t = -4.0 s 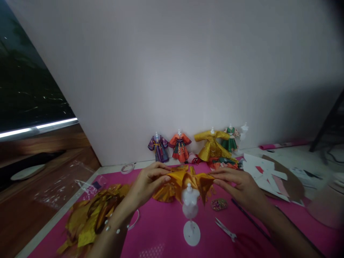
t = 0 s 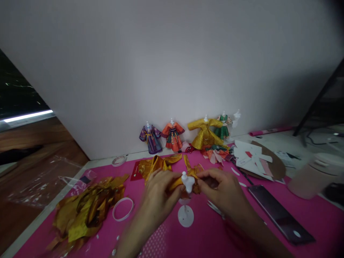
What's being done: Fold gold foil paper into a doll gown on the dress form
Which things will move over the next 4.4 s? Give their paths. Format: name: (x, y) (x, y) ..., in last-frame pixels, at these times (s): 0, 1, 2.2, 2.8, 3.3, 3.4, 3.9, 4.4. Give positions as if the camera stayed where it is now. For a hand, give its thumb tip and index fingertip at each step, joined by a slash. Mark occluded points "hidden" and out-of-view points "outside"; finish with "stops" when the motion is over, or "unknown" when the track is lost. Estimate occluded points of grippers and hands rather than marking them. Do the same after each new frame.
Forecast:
gold doll gown top: (186, 183) (187, 181) (186, 183) (185, 187) (179, 191) (178, 191) (179, 190) (181, 189)
left hand: (181, 186)/(184, 178) (182, 187)/(184, 180) (185, 190)/(185, 182) (182, 188)/(181, 176) (184, 210)/(186, 205) (186, 208)/(187, 204) (193, 205)/(195, 213) (196, 207)/(198, 218)
right hand: (200, 179)/(195, 182) (195, 186)/(191, 188) (195, 185)/(192, 186) (191, 186)/(182, 178) (189, 185)/(185, 180) stops

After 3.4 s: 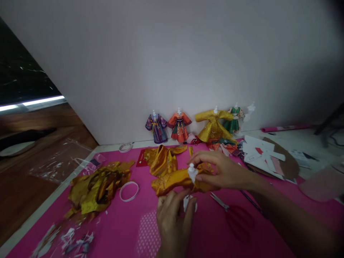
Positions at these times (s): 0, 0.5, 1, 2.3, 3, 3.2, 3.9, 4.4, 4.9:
gold doll gown top: (184, 180) (184, 179) (186, 179) (191, 179) (194, 178) (190, 179) (193, 180) stops
left hand: (190, 197)/(191, 193) (198, 195)/(198, 202) (201, 197)/(201, 207) (186, 183)/(187, 189) (189, 185)/(191, 191) (186, 179)/(183, 171) (192, 182)/(193, 166) (193, 182)/(195, 170) (194, 181)/(198, 173)

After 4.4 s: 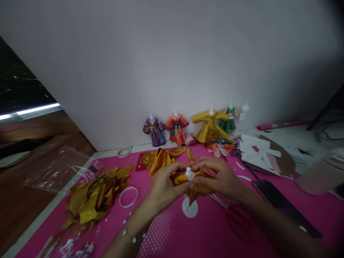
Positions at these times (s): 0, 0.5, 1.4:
left hand: (192, 184)/(193, 172) (192, 182)/(195, 174) (194, 180)/(192, 165)

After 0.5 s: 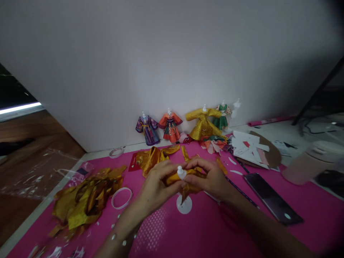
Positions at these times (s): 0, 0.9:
left hand: (184, 180)/(187, 172) (186, 178)/(184, 163)

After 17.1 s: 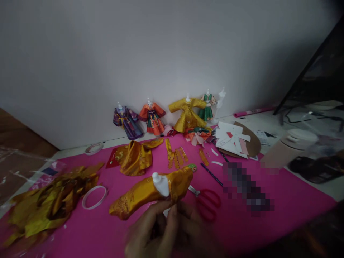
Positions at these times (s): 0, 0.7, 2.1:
left hand: (171, 205)/(172, 209) (170, 201)/(176, 206) (145, 198)/(135, 179)
right hand: (170, 209)/(168, 221) (169, 208)/(167, 224) (175, 194)/(170, 173)

